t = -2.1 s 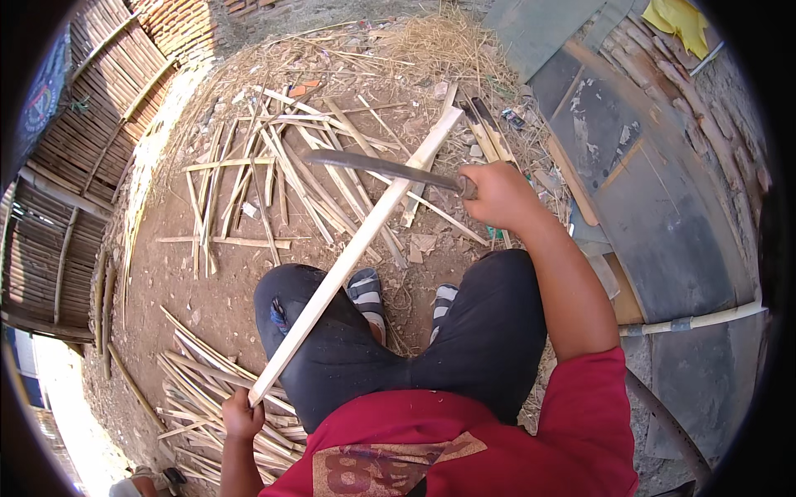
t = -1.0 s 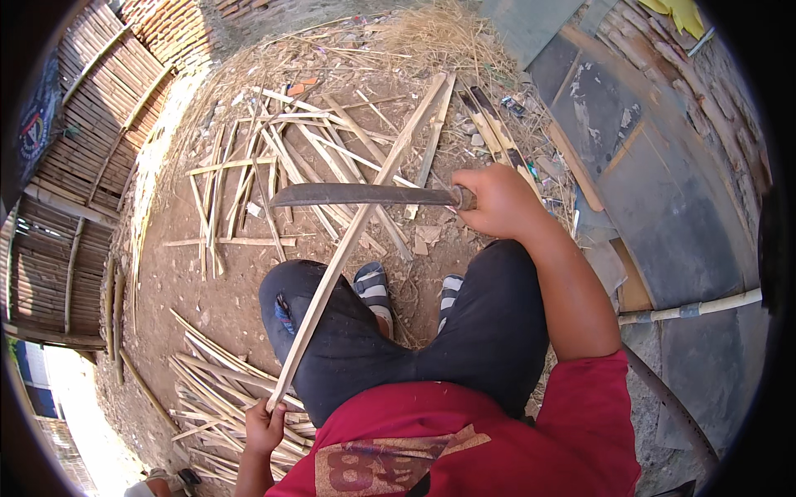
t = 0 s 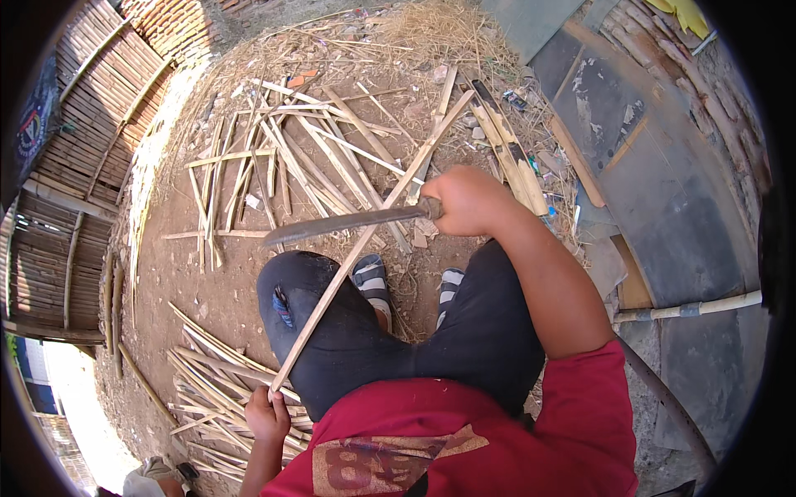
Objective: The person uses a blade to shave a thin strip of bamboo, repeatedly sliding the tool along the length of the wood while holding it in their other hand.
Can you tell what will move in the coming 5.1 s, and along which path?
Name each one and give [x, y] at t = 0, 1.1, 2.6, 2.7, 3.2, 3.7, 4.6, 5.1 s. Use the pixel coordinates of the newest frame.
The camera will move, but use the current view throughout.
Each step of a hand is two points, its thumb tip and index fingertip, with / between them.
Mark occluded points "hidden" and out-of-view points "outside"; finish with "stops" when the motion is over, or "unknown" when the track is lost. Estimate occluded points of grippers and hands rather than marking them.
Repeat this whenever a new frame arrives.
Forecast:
machete with dark blade: [363, 219] [397, 177] [433, 108] [428, 121] [427, 115] [461, 88] [328, 278] [339, 245]
long pale bamboo strip: [367, 236] [383, 242] [378, 223] [376, 222] [369, 225] [371, 226] [371, 181] [365, 197]
left hand: [279, 391]/[275, 396] [273, 383]/[266, 390] [261, 372]/[265, 390] [260, 369]/[263, 387] [261, 373]/[267, 388] [262, 370]/[266, 388] [287, 360]/[292, 380] [298, 344]/[296, 356]
right hand: [442, 220]/[439, 207] [469, 196]/[474, 177] [495, 155]/[497, 143] [492, 153]/[494, 141] [486, 164]/[487, 151] [500, 156]/[503, 148] [415, 261]/[411, 240] [412, 246]/[409, 235]

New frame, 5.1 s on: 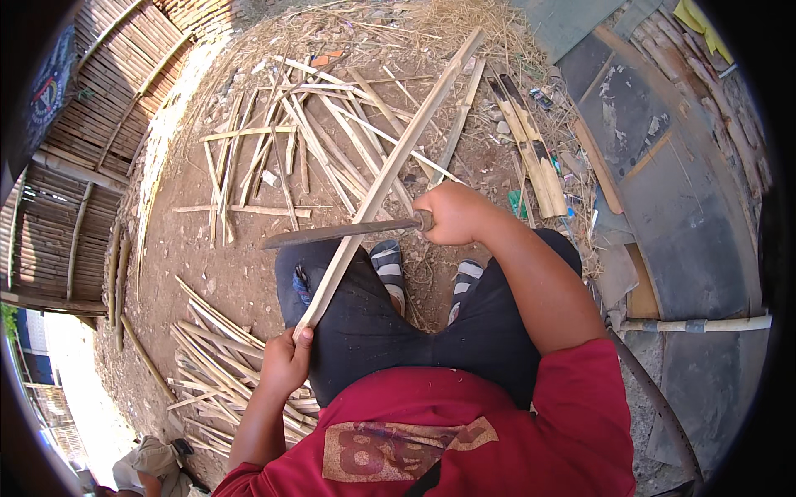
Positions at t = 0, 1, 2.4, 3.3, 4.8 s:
machete with dark blade: [357, 229] [367, 190] [380, 201] [353, 206] [374, 172]
long pale bamboo strip: [384, 181] [372, 184] [401, 194] [387, 192] [375, 188]
left hand: [309, 329]/[305, 341] [310, 325]/[301, 332] [309, 341]/[300, 351] [303, 336]/[292, 347] [288, 319]/[298, 348]
right hand: [432, 234]/[429, 223] [431, 212]/[429, 200] [444, 222]/[448, 201] [426, 230]/[422, 213] [437, 207]/[433, 184]

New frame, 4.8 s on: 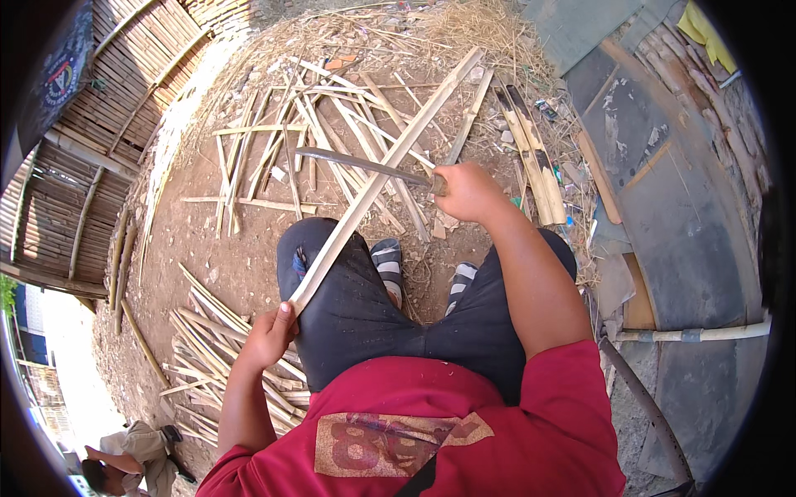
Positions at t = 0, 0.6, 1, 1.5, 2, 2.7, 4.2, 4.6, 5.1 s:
machete with dark blade: [377, 168] [355, 210] [376, 209] [412, 144] [388, 152] [415, 124] [376, 193] [366, 194] [388, 153]
left hand: [286, 302]/[293, 332] [305, 325]/[301, 335] [308, 322]/[302, 326] [313, 334]/[299, 316] [309, 336]/[294, 322] [306, 335]/[292, 329] [299, 327]/[284, 340] [297, 324]/[282, 340] [288, 314]/[285, 338]
right hand: [435, 204]/[432, 182] [429, 210]/[433, 185] [445, 218]/[441, 194] [462, 188]/[460, 167] [445, 193]/[446, 177] [458, 185]/[459, 166] [447, 207]/[445, 189] [434, 213]/[430, 194] [443, 193]/[440, 175]

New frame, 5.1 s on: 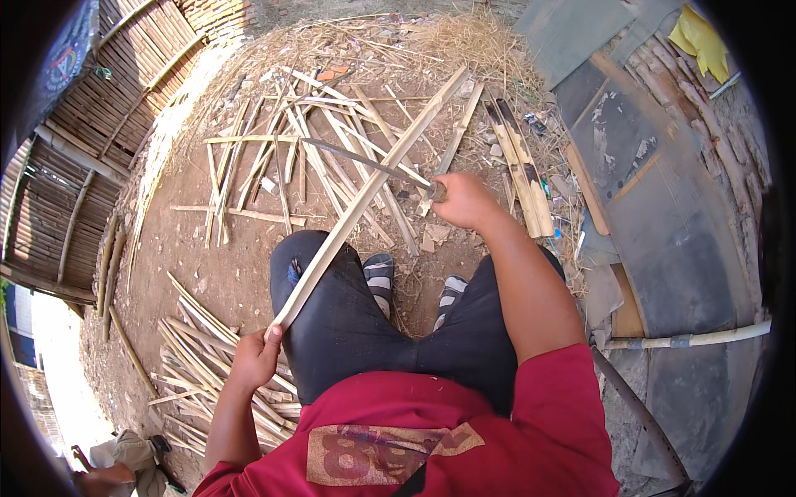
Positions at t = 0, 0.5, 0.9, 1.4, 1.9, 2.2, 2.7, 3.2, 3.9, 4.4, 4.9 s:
machete with dark blade: [379, 166] [357, 188] [363, 184] [370, 184] [373, 164] [353, 201] [371, 168] [378, 186] [377, 193] [399, 170] [358, 225]
long pale bamboo strip: [366, 196] [365, 196] [371, 196] [370, 197] [356, 190] [358, 198] [357, 200] [373, 212] [377, 212] [377, 222] [380, 221]
left hand: [278, 326]/[275, 349] [276, 328]/[276, 355] [274, 330]/[274, 360] [274, 331]/[273, 360] [271, 329]/[274, 360] [285, 344]/[264, 343] [291, 349]/[277, 347] [292, 352]/[276, 355] [297, 348]/[278, 351] [298, 358]/[279, 360] [300, 359]/[279, 361]
right hand: [433, 207]/[430, 189] [423, 215]/[420, 195] [435, 209]/[434, 191] [425, 212]/[424, 199] [431, 195]/[428, 178] [426, 211]/[420, 188] [422, 202]/[426, 181] [433, 210]/[437, 190] [441, 218]/[433, 203] [456, 211]/[450, 198] [432, 221]/[431, 208]

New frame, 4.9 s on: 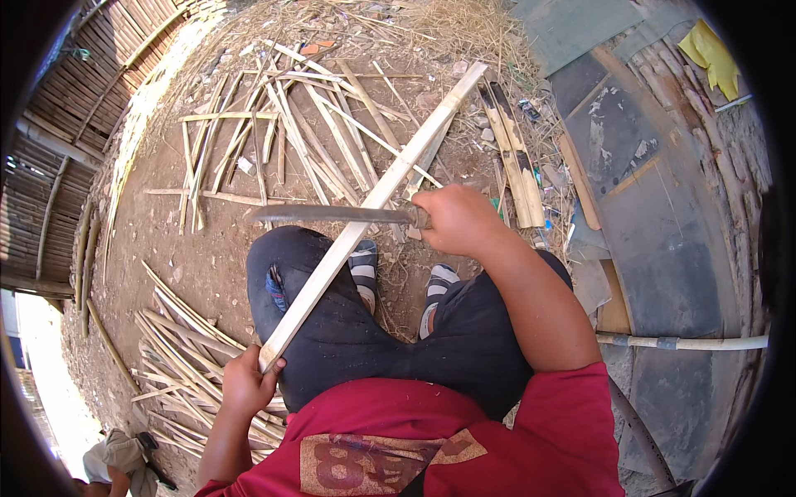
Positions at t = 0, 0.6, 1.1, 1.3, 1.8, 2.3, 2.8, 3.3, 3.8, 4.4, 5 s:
machete with dark blade: [348, 214] [399, 162] [390, 144] [419, 133] [416, 121] [398, 119] [366, 188] [488, 93] [382, 158] [361, 190] [407, 120]
long pale bamboo strip: [371, 209] [373, 205] [359, 204] [371, 201] [371, 198] [360, 202] [358, 201] [365, 202] [351, 204] stops
left hand: [284, 360]/[262, 362] [282, 353]/[259, 353] [276, 359]/[254, 361] [277, 353]/[254, 354] [271, 352]/[249, 354] [268, 357]/[246, 358] [264, 358]/[245, 358] [266, 363]/[255, 363] [273, 372]/[271, 377] [269, 365]/[265, 374] [263, 360]/[267, 376]
right hand: [431, 214]/[429, 198] [458, 198]/[454, 184] [452, 190]/[449, 174] [455, 206]/[449, 188] [473, 178]/[469, 164] [466, 181]/[459, 158] [456, 189]/[455, 169] [495, 159]/[510, 143] [445, 204]/[449, 174] [435, 211]/[429, 190] [448, 182]/[449, 167]

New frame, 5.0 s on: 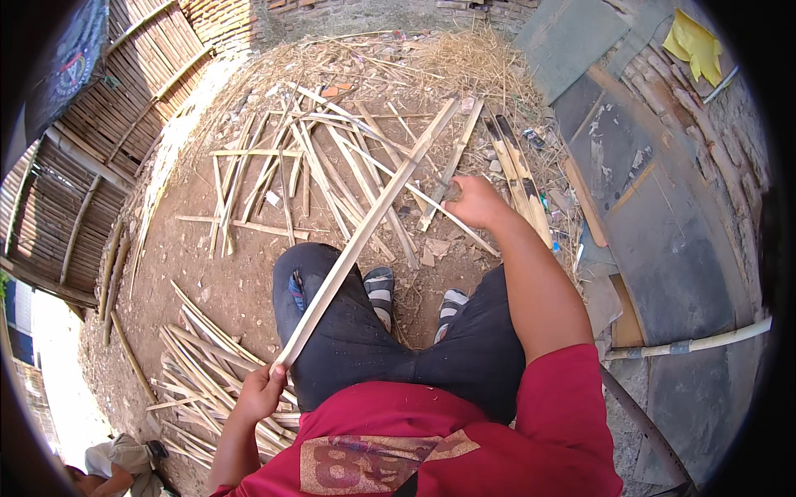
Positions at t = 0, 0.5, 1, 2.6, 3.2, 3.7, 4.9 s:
machete with dark blade: [405, 155] [355, 250] [390, 195] [413, 152] [458, 113] [457, 128] [375, 209]
long pale bamboo strip: [366, 230] [372, 243] [368, 234] [366, 228] [384, 226] [393, 232] [380, 225]
left hand: [282, 366]/[285, 384] [291, 379]/[281, 384] [287, 371]/[276, 382] [287, 372]/[278, 383] [289, 375]/[279, 383] [290, 375]/[280, 377] [279, 369]/[280, 386]
right hand: [445, 207]/[446, 194] [425, 249]/[424, 231] [439, 243]/[435, 227] [448, 207]/[449, 194] [483, 174]/[502, 154] [489, 192]/[505, 176] [441, 242]/[447, 220]

